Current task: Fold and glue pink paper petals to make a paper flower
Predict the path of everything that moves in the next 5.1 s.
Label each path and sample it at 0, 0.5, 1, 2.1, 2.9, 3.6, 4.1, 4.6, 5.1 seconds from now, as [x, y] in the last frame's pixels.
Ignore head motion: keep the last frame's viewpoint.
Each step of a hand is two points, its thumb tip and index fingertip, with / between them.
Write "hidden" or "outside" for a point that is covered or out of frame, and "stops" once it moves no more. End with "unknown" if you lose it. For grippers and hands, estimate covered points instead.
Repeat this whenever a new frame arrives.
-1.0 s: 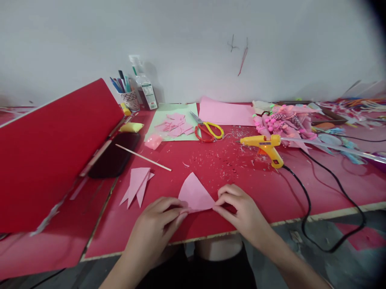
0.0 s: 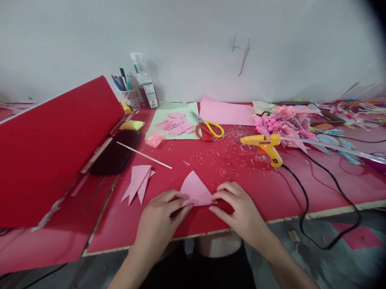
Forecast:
left hand: [189, 204]/[192, 204] [187, 200]/[182, 207] [188, 200]/[180, 209] [189, 202]/[180, 213] [191, 206]/[187, 215] [190, 204]/[184, 215] [189, 204]/[182, 215] [188, 201]/[179, 212] [188, 201]/[181, 210]
right hand: [215, 205]/[213, 202] [212, 198]/[216, 204] [226, 198]/[224, 200] [221, 199]/[225, 207] [218, 203]/[221, 210] [216, 200]/[221, 207] [216, 201]/[218, 205] [221, 200]/[222, 204] [223, 207]/[213, 200]

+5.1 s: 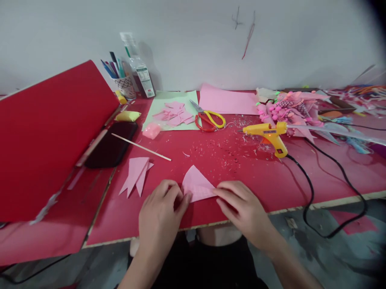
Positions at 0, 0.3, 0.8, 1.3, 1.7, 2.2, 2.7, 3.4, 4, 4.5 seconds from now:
fan-shaped pink paper piece: [197, 186] [197, 186] [197, 188] [197, 189] [197, 189] [196, 188] [189, 184] [183, 192] [185, 193] [186, 193]
left hand: [187, 193]/[179, 202] [191, 203]/[192, 198] [190, 206]/[191, 210] [189, 201]/[183, 211] [188, 201]/[183, 211] [194, 202]/[184, 205] [189, 203]/[189, 200] [181, 203]/[170, 214] [181, 204]/[169, 216] [169, 208]/[168, 192]
right hand: [223, 199]/[213, 192] [216, 199]/[212, 201] [222, 199]/[218, 201] [219, 193]/[220, 197] [226, 193]/[220, 192] [215, 203]/[210, 195] [199, 199]/[198, 202] [196, 199]/[200, 205] [215, 195]/[213, 199] [206, 205]/[190, 203]

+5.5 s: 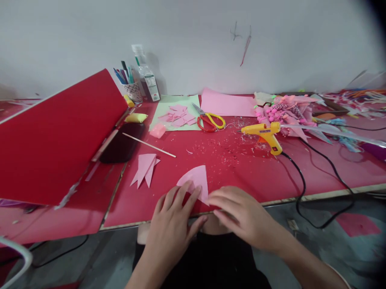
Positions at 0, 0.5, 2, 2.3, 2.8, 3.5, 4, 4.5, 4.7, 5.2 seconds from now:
fan-shaped pink paper piece: [195, 181] [200, 184] [204, 190] stops
left hand: [203, 213]/[200, 187] [202, 211]/[197, 184] [189, 196]/[183, 204] [177, 198]/[178, 194] [199, 222]/[204, 197] [193, 200]/[196, 195] [186, 203]/[185, 207] [185, 198]/[182, 203] [181, 196]/[183, 195] [201, 223]/[207, 204]
right hand: [216, 209]/[204, 198] [207, 219]/[202, 190] [205, 189]/[215, 193] [205, 188]/[214, 192] [208, 186]/[212, 191] [209, 198]/[207, 194] [205, 197]/[210, 198] [206, 192]/[214, 196] [206, 191]/[211, 194] [204, 190]/[210, 191]

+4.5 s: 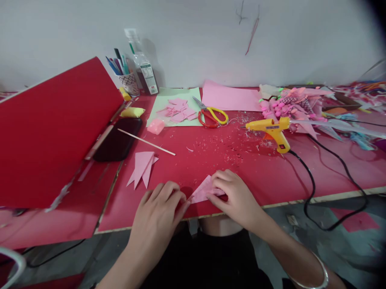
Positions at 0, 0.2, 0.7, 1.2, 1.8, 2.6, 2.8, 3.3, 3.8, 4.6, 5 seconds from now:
left hand: [185, 200]/[182, 205] [181, 198]/[183, 197] [202, 226]/[209, 206] [181, 219]/[191, 201] [202, 235]/[208, 202] [191, 239]/[195, 202] [190, 235]/[193, 202] [178, 229]/[188, 203] [171, 230]/[184, 207] [189, 204]/[195, 200] [184, 211]/[189, 199]
right hand: [208, 193]/[216, 197] [207, 192]/[214, 195] [206, 192]/[212, 192] [210, 190]/[213, 191] [225, 187]/[229, 192] [207, 226]/[198, 195] [199, 246]/[195, 195] [199, 233]/[197, 188] [213, 213]/[212, 174] [209, 204]/[202, 190] [207, 205]/[204, 207]

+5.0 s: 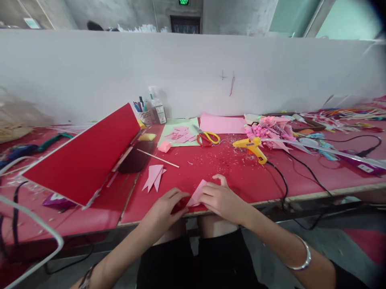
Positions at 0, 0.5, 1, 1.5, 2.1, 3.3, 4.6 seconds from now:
fan-shaped pink paper piece: [198, 194] [198, 194] [197, 194] [200, 188] [199, 201] [206, 182] [203, 178]
yellow hot glue gun: [251, 146] [251, 146] [251, 146] [251, 146] [251, 146] [251, 146] [226, 171]
left hand: [186, 208]/[190, 198] [187, 220]/[190, 209] [187, 211]/[186, 214] [189, 209]/[187, 211] [187, 208]/[186, 208] [212, 223]/[209, 190] [195, 189]/[205, 181]
right hand: [203, 201]/[201, 204] [203, 203]/[203, 205] [201, 204]/[201, 204] [195, 205]/[197, 207] [192, 205]/[196, 204] [253, 164]/[253, 162] [233, 181]/[235, 171]

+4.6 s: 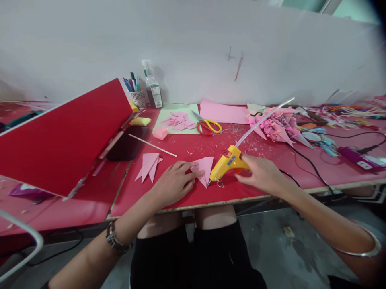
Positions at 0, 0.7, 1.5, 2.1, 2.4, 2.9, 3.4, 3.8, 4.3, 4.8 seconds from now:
yellow hot glue gun: [229, 163] [228, 162] [229, 162] [229, 157] [230, 155] [232, 151] [233, 147] [233, 145] [233, 145] [249, 135]
right hand: [236, 173]/[238, 163] [240, 171]/[236, 163] [241, 170]/[238, 163] [243, 166]/[240, 158] [243, 164]/[241, 158] [244, 160]/[242, 153] [245, 156]/[243, 151] [245, 154]/[244, 150] [245, 153]/[243, 148] [252, 147]/[256, 141]

